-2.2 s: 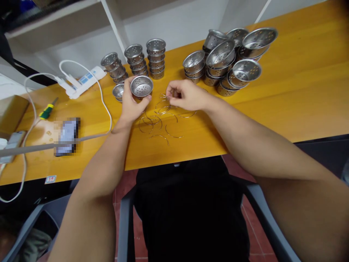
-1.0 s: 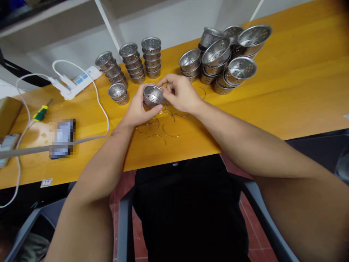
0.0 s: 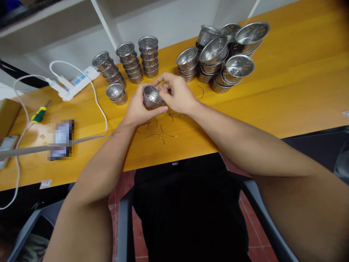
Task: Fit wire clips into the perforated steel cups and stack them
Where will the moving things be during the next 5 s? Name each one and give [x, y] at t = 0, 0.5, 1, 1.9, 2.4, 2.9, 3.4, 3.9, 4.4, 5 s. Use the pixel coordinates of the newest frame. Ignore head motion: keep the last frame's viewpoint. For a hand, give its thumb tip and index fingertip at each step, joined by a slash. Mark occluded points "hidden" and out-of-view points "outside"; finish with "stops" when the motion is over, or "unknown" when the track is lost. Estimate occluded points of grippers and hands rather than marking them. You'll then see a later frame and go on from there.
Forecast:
small perforated steel cup: [153, 97] [146, 96] [148, 97] [144, 95] [146, 94] [166, 81] [174, 79] stops
small perforated steel cup: [115, 92] [115, 92] [115, 92] [115, 92] [115, 92] [115, 92] [115, 92] [115, 92] [116, 90] [122, 89]
thin curved wire clip: [159, 90] [152, 95] [152, 96] [151, 94] hidden hidden hidden hidden hidden hidden
left hand: [166, 113]/[154, 87] [155, 106]/[151, 93] [160, 109]/[151, 93] [157, 103]/[146, 85] [160, 105]/[148, 82] [155, 103]/[145, 81] [156, 103]/[149, 85] [147, 93]/[136, 79] [125, 90]/[107, 82] [133, 88]/[115, 81]
right hand: [152, 93]/[153, 90] [150, 99]/[155, 96] [147, 101]/[156, 97] [147, 99]/[152, 95] [146, 108]/[144, 100] [164, 88]/[169, 87] [174, 84]/[175, 83] [168, 83]/[173, 77] [158, 107]/[154, 98] [163, 108]/[164, 108]

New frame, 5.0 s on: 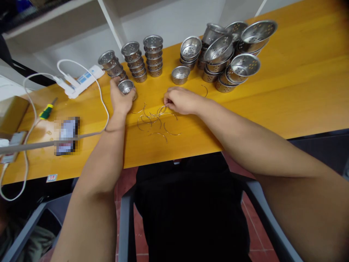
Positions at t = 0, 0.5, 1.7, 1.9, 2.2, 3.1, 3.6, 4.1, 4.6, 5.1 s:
small perforated steel cup: [126, 87] [129, 89] [128, 86] [128, 87] [126, 86] [146, 87] [146, 88] [152, 92] stops
thin curved wire clip: [163, 108] [158, 103] [158, 98] [159, 94] [159, 90] [162, 75] [162, 78] [161, 82] [162, 84] [162, 85]
left hand: [137, 86]/[120, 79] [142, 90]/[123, 84] [140, 85]/[125, 83] [142, 86]/[126, 83] [140, 86]/[125, 83] [162, 93]/[142, 77] [163, 93]/[146, 78] [168, 100]/[151, 84] [169, 102]/[152, 85] [166, 111]/[154, 83]
right hand: [166, 107]/[167, 107] [161, 102]/[163, 101] [159, 100]/[161, 98] [156, 97]/[158, 97] [155, 91]/[158, 92] [158, 77]/[163, 78] [156, 80]/[160, 80] [152, 86]/[160, 86] [153, 87]/[161, 88] [155, 90]/[161, 86]

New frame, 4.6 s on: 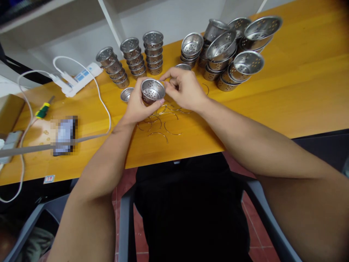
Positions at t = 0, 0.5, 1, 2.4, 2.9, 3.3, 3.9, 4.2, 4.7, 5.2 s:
small perforated steel cup: [153, 91] [155, 91] [156, 93] [154, 98] [155, 97] [153, 97] [151, 94] [147, 91] stops
thin curved wire clip: [162, 82] [163, 83] [162, 88] [156, 96] [157, 95] [157, 97] [156, 96] hidden hidden hidden
left hand: [170, 101]/[152, 83] [167, 110]/[154, 81] [170, 109]/[155, 84] [168, 112]/[157, 96] [168, 110]/[158, 97] [166, 108]/[158, 95] [165, 105]/[156, 90] [161, 98]/[149, 84] [161, 99]/[148, 81] [161, 99]/[146, 78]
right hand: [153, 85]/[161, 87] [155, 88]/[161, 85] [155, 90]/[160, 90] [150, 102]/[161, 96] [149, 100]/[161, 94] [150, 103]/[162, 97] [151, 100]/[160, 94] [151, 97]/[154, 83] [152, 99]/[150, 97] [154, 100]/[154, 99]

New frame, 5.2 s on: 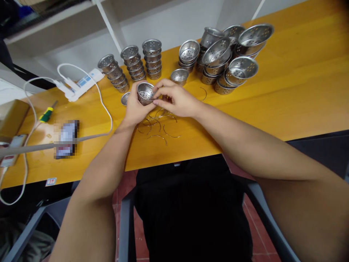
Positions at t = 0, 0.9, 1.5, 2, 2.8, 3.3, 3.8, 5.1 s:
small perforated steel cup: [146, 93] [157, 77] [175, 72] [178, 72] stops
small perforated steel cup: [125, 99] [125, 99] [125, 99] [125, 99] [135, 99] [138, 97] [142, 94] [150, 90]
thin curved wire clip: hidden hidden hidden hidden hidden [157, 114] [161, 91] [162, 84]
left hand: [161, 103]/[145, 83] [162, 101]/[149, 81] [157, 102]/[152, 88] [158, 102]/[153, 89] [145, 102]/[129, 89] [146, 104]/[136, 89] [154, 102]/[138, 80] [161, 102]/[147, 80]
right hand: [153, 104]/[153, 103] [157, 88]/[156, 88] [172, 76]/[175, 77] [174, 77]/[176, 77] [158, 127]/[158, 114] [164, 114]/[162, 117] [159, 95]/[162, 94] [154, 83]/[161, 87]

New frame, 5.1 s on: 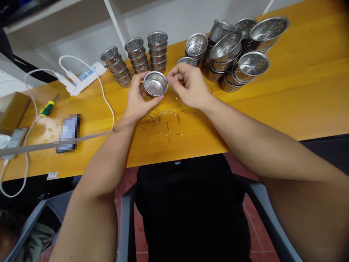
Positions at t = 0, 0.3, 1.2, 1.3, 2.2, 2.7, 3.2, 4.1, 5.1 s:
small perforated steel cup: [155, 84] [158, 87] [160, 94] [160, 94] [155, 94] [157, 95] [156, 95] [154, 90] [188, 58]
thin curved wire clip: [167, 79] [166, 79] [166, 85] [166, 85] [160, 93] [159, 95] [158, 95] hidden hidden
left hand: [165, 98]/[151, 74] [160, 103]/[154, 78] [170, 111]/[162, 86] [171, 113]/[162, 86] [166, 105]/[161, 91] [169, 111]/[162, 89] [169, 109]/[162, 89] [168, 100]/[156, 80] [164, 100]/[157, 82]
right hand: [160, 77]/[165, 82] [157, 80]/[164, 84] [158, 86]/[164, 89] [158, 86]/[164, 90] [155, 97]/[164, 93] [156, 99]/[166, 93] [156, 101]/[165, 94] [153, 109]/[152, 99] [180, 69]/[186, 63]

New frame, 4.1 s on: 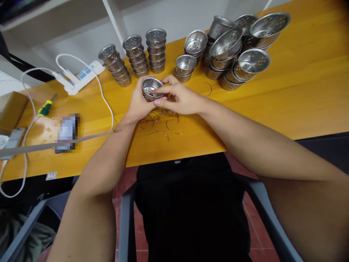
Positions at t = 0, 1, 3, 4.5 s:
small perforated steel cup: [152, 89] [186, 56] stops
small perforated steel cup: [107, 52] [107, 52] [107, 54] [130, 76]
stack of perforated steel cups: [119, 71] [119, 71] [120, 72] [140, 92]
left hand: [167, 99]/[155, 78] [163, 98]/[155, 80] [131, 57]/[112, 68] [146, 82]/[131, 71]
right hand: [152, 108]/[150, 98] [179, 67]/[185, 61] [164, 84]/[162, 65] [167, 75]/[162, 72]

